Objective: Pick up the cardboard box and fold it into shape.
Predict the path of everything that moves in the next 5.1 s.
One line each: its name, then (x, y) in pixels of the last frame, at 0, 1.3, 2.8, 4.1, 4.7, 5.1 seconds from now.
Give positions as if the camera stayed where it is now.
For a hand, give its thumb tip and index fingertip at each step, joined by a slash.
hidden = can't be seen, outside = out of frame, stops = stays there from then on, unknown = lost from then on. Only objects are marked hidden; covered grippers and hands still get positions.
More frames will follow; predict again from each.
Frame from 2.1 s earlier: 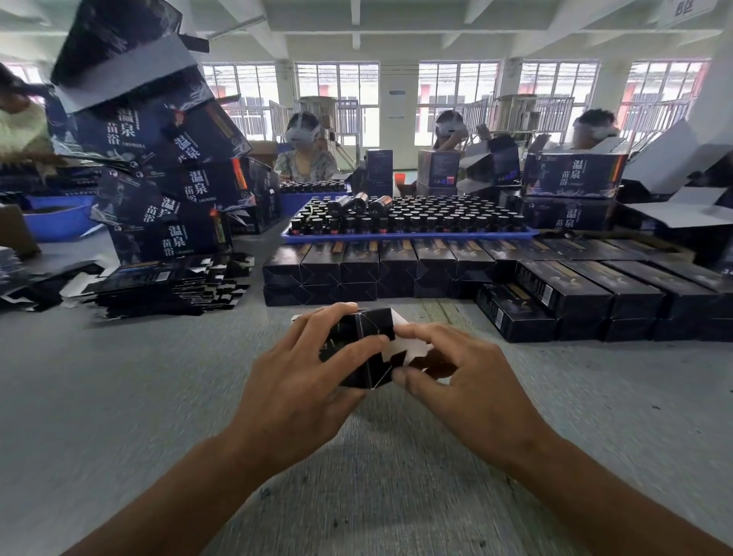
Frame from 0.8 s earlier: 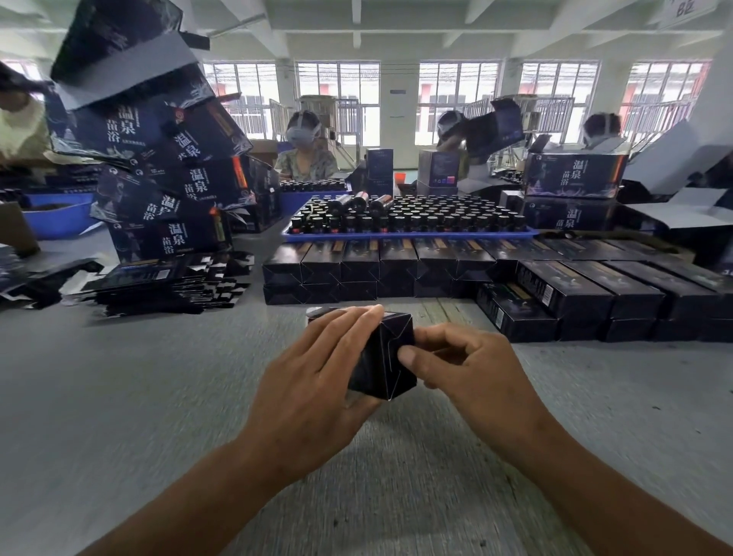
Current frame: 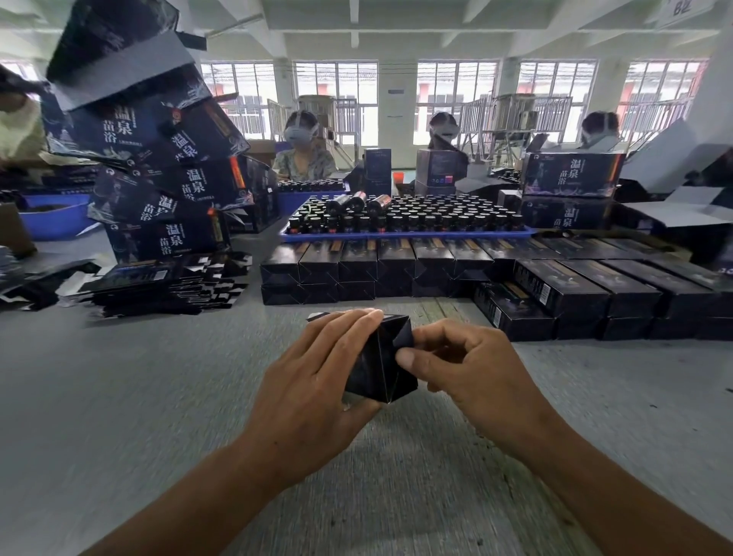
black printed cardboard box: (372, 355) (381, 362) (380, 368) (384, 366) (393, 364) (392, 365)
left hand: (384, 393)/(371, 307) (363, 347)/(338, 289) (350, 330)/(357, 309) (346, 325)/(360, 310) (348, 326)/(359, 312) (370, 350)/(358, 308)
right hand: (401, 355)/(400, 344) (411, 345)/(417, 305) (427, 318)/(414, 288) (420, 323)/(408, 310) (422, 314)/(412, 308) (423, 315)/(410, 309)

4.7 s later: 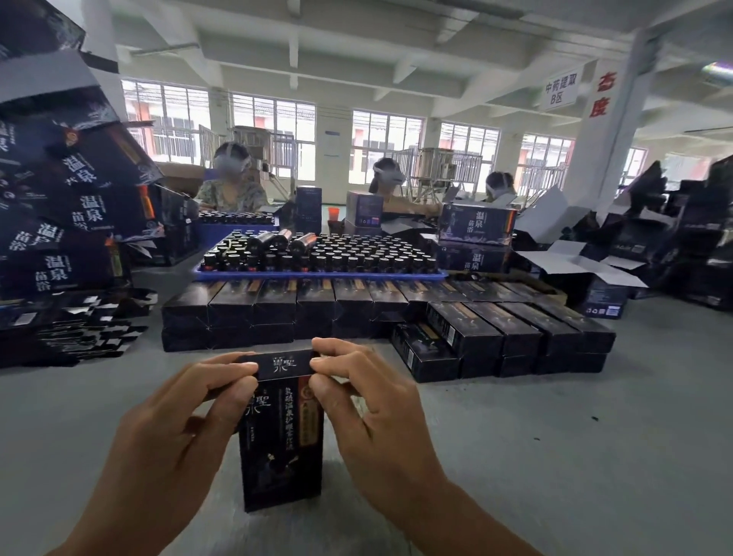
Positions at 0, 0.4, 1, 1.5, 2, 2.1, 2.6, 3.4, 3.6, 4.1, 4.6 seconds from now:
black printed cardboard box: (282, 430) (281, 430) (257, 398) (402, 325) (423, 328) stops
left hand: (237, 388)/(255, 369) (265, 411)/(253, 365) (233, 396)/(205, 352) (261, 434)/(276, 400) (272, 431)/(279, 414) (275, 429)/(280, 411) unknown
right hand: (320, 369)/(312, 363) (322, 370)/(311, 363) (254, 479)/(267, 395) (392, 343)/(404, 333) (399, 345)/(417, 314) (379, 362)/(389, 335) unknown

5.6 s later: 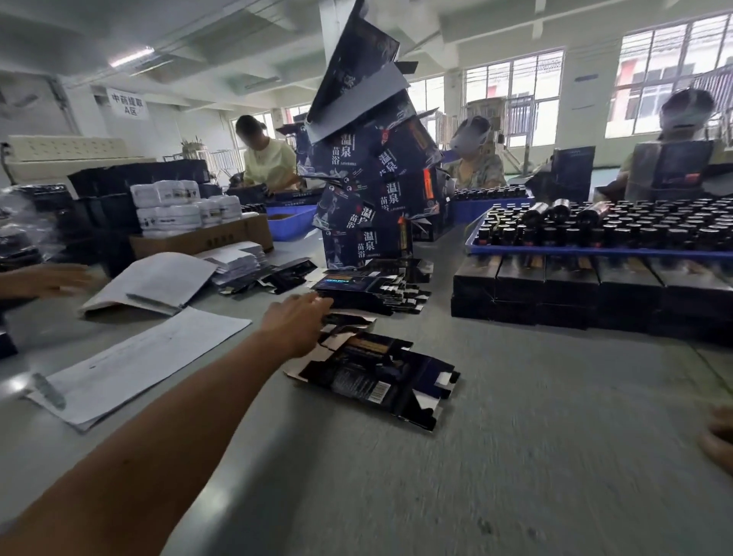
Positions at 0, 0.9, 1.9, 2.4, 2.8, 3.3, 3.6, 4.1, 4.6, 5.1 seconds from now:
black printed cardboard box: hidden hidden (686, 431) (653, 430) (676, 430) (687, 420) (683, 410) (672, 416) (666, 418) (663, 407)

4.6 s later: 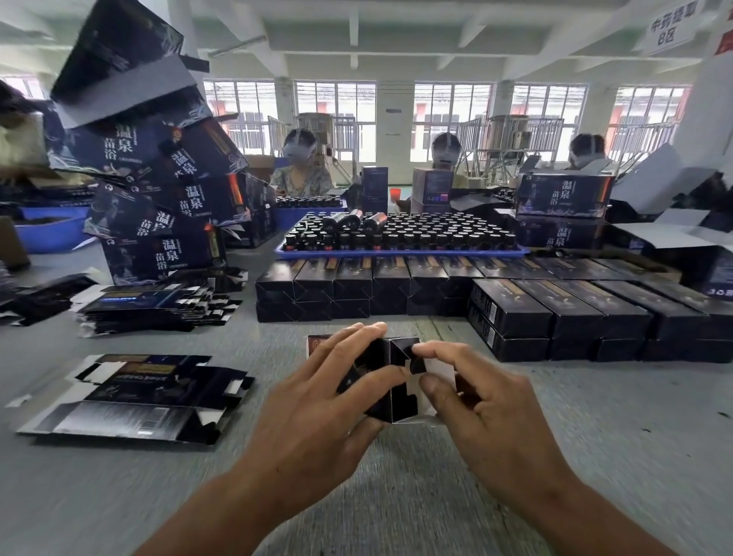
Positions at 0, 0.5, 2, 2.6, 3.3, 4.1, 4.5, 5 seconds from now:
black printed cardboard box: (372, 378) (369, 370) (384, 380) (387, 380) (382, 367) (392, 396) (392, 399) (395, 404)
left hand: (378, 423)/(398, 368) (369, 423)/(394, 362) (396, 409)/(387, 327) (397, 411)/(389, 322) (358, 348)/(355, 312) (373, 368)/(364, 324) (376, 370)/(374, 322) (366, 354)/(386, 341)
right hand: (424, 378)/(410, 346) (392, 433)/(402, 335) (416, 382)/(413, 364) (416, 377)/(414, 354) (391, 416)/(398, 380) (432, 371)/(434, 317) (434, 365)/(423, 315) (443, 360)/(421, 332)

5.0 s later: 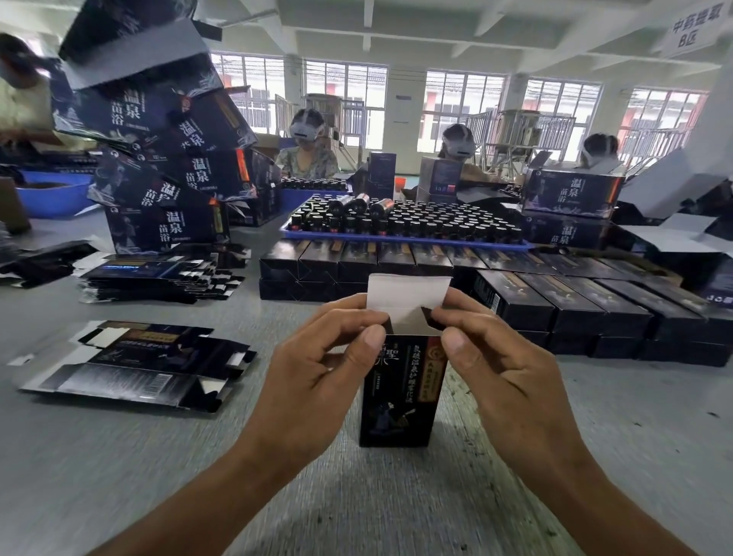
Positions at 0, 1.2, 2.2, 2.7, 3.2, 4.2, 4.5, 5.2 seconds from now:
black printed cardboard box: (401, 381) (400, 380) (400, 378) (363, 358) (459, 340) (465, 316) stops
black printed cardboard box: (149, 354) (149, 354) (149, 354) (149, 354) (149, 354) (149, 354) (139, 357) (122, 338)
left hand: (375, 331)/(395, 319) (377, 330)/(371, 301) (386, 356)/(386, 313) (345, 332)/(311, 288) (378, 372)/(371, 333) (302, 364)/(323, 312) (210, 422)/(252, 352) (145, 354)/(158, 326)
right hand: (451, 341)/(431, 312) (455, 338)/(440, 306) (441, 342)/(429, 318) (367, 449)/(365, 352) (458, 353)/(456, 338) (440, 404)/(416, 386) (442, 412)/(420, 382) (414, 410)/(413, 384)

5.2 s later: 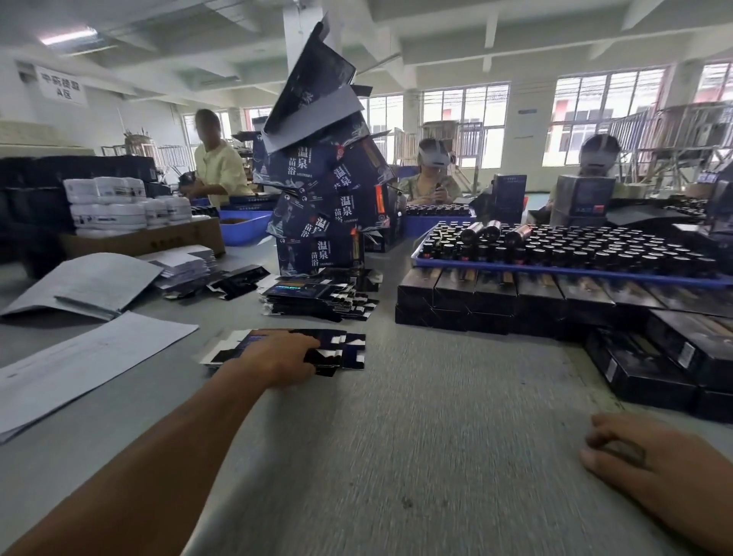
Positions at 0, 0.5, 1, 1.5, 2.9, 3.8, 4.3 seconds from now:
black printed cardboard box: (292, 347) (359, 340) (515, 427) (522, 406) (533, 388) (518, 387) (527, 393)
left hand: (311, 364)/(319, 341) (400, 361)/(420, 320) (581, 513)/(541, 366) (558, 455)/(540, 353) (563, 448)/(565, 376) (535, 432)/(550, 378) (545, 440)/(564, 388)
right hand: (579, 468)/(576, 437) (578, 409)/(566, 421) (587, 419)/(582, 378) (606, 393)/(602, 386) (589, 395)/(595, 343) (577, 405)/(563, 366) (574, 416)/(574, 388)

